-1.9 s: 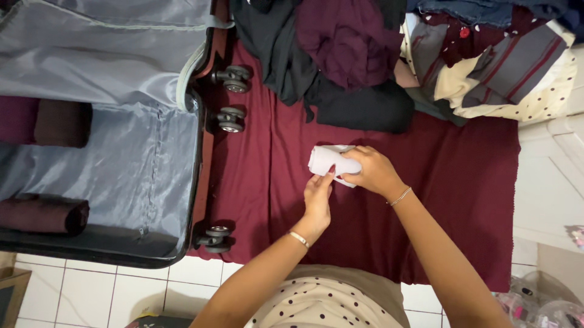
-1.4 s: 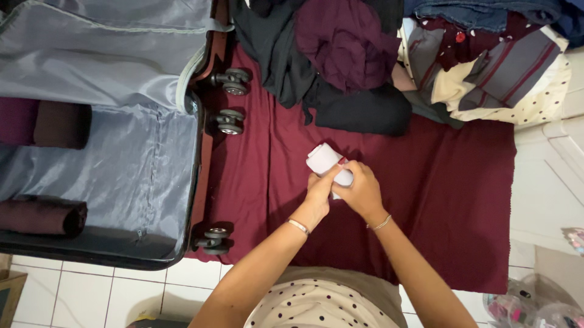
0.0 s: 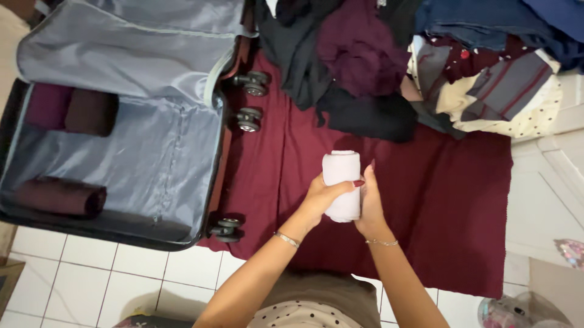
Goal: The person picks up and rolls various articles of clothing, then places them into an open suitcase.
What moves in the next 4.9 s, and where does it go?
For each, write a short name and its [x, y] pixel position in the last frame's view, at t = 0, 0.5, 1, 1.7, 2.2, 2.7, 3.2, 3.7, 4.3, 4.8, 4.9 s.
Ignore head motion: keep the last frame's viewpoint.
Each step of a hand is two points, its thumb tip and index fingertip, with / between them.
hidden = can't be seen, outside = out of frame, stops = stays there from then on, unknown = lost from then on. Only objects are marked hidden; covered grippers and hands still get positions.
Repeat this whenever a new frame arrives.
pale lilac rolled cloth: [342, 185] [308, 193] [235, 198] [191, 167] [155, 136] [148, 125] [136, 125] [135, 125] [125, 125] stops
left hand: [351, 185]/[352, 172] [288, 167]/[284, 166] [203, 177]/[206, 170] [142, 162]/[156, 157] [120, 135]/[129, 133] [108, 141]/[110, 126] [93, 144]/[93, 127] [94, 149]/[94, 128] [94, 122]/[88, 99] [86, 121]/[73, 97] [81, 120]/[66, 98]
right hand: [373, 166]/[341, 168] [313, 183]/[305, 174] [225, 190]/[228, 179] [170, 154]/[179, 151] [129, 121]/[153, 128] [138, 117]/[171, 121] [137, 114]/[158, 123] [140, 113]/[158, 116] [106, 115]/[120, 100] [111, 117]/[129, 103] [105, 120]/[123, 104]

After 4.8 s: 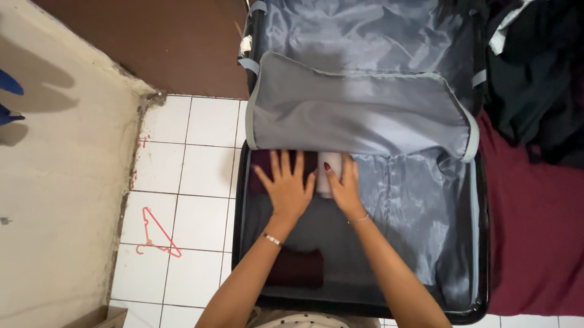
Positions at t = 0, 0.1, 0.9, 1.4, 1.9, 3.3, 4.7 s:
pale lilac rolled cloth: [329, 173] [330, 173] [334, 173] [338, 170] [343, 159] stops
left hand: [313, 175]/[299, 149] [308, 174]/[292, 151] [300, 178]/[286, 157] [297, 195]/[286, 176] [317, 205]/[315, 191] outside outside
right hand: [328, 167]/[343, 148] [328, 171]/[343, 151] [329, 180]/[349, 154] [337, 199]/[333, 170] [348, 209]/[363, 174] outside outside

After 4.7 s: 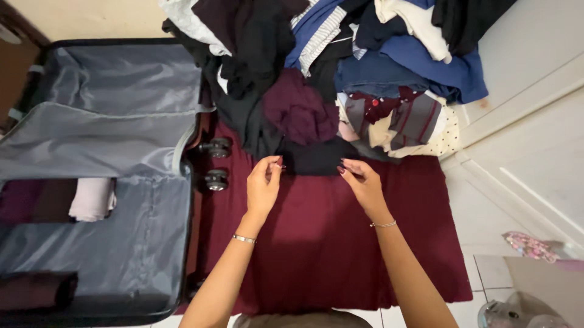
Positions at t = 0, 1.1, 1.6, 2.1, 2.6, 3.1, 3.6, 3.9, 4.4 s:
navy blue scarf: [379, 32] [365, 13] [378, 34] [329, 172] [336, 200] [323, 221] [320, 221] [321, 218] [322, 224]
left hand: [277, 164]/[278, 158] [306, 101]/[304, 92] [322, 92]/[335, 93] [294, 133]/[294, 128] [300, 160]/[315, 171] [331, 196]/[308, 148] [326, 192]/[322, 155] [314, 178]/[314, 158] [328, 184]/[329, 182]
right hand: [343, 171]/[344, 161] [353, 35]/[356, 29] [391, 38]/[391, 38] [366, 147]/[373, 152] [406, 152]/[405, 155] [336, 196]/[348, 171] [344, 190]/[347, 181] [350, 189]/[353, 181] [336, 196]/[353, 177]

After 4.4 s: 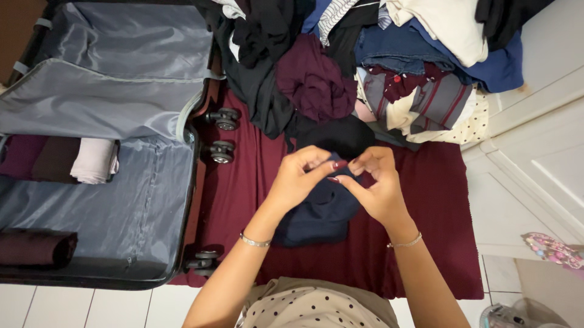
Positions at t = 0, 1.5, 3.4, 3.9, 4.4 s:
navy blue scarf: [321, 208] [285, 180] [313, 180] [324, 105] [313, 199]
left hand: [333, 166]/[334, 164] [143, 44]/[149, 51] [33, 57]/[38, 59] [5, 54]/[11, 52] [99, 52]/[94, 41]
right hand: [340, 180]/[361, 161] [361, 191]/[365, 187] unknown

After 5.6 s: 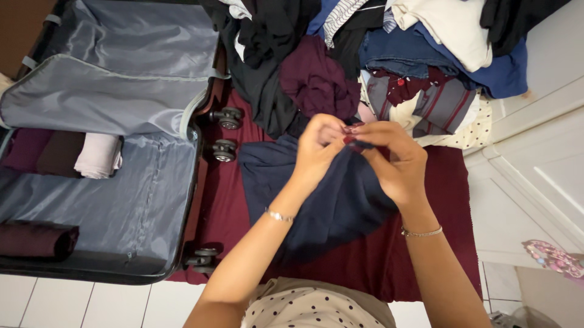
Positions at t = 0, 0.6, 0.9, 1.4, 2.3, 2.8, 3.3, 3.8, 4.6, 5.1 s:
navy blue scarf: [324, 200] [306, 183] [343, 178] [373, 161] [366, 134] [377, 49] [365, 71] [347, 121] [352, 179] [354, 182]
left hand: [345, 134]/[337, 128] [367, 187]/[353, 173] [320, 234]/[326, 221] [279, 186]/[271, 172] [262, 93]/[246, 81] outside outside [229, 23]/[222, 35] [337, 181]/[361, 129] [341, 186]/[369, 136]
right hand: [356, 148]/[355, 139] [370, 138]/[368, 130] [444, 112]/[449, 102] outside [539, 74]/[545, 69] outside outside [521, 99]/[521, 88] [380, 147]/[376, 137] [377, 147]/[379, 114]

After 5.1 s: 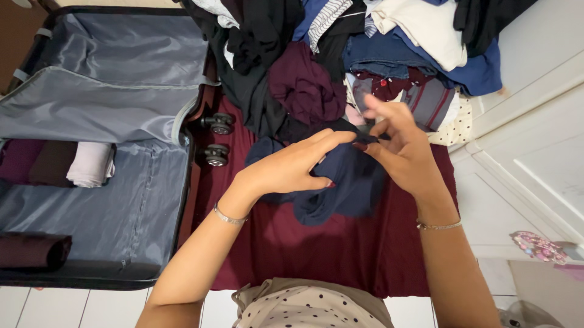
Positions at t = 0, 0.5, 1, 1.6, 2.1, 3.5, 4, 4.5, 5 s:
navy blue scarf: [342, 182] [336, 173] [362, 167] [362, 162] [368, 168] hidden hidden [377, 123] [284, 238]
left hand: [330, 187]/[355, 137] [318, 152]/[324, 142] [320, 190]/[306, 187] [315, 175]/[316, 153] [324, 195]/[310, 184] unknown
right hand: [363, 147]/[363, 114] [380, 130]/[383, 118] [425, 101]/[429, 94] [436, 101]/[442, 95] [433, 96]/[438, 89] unknown

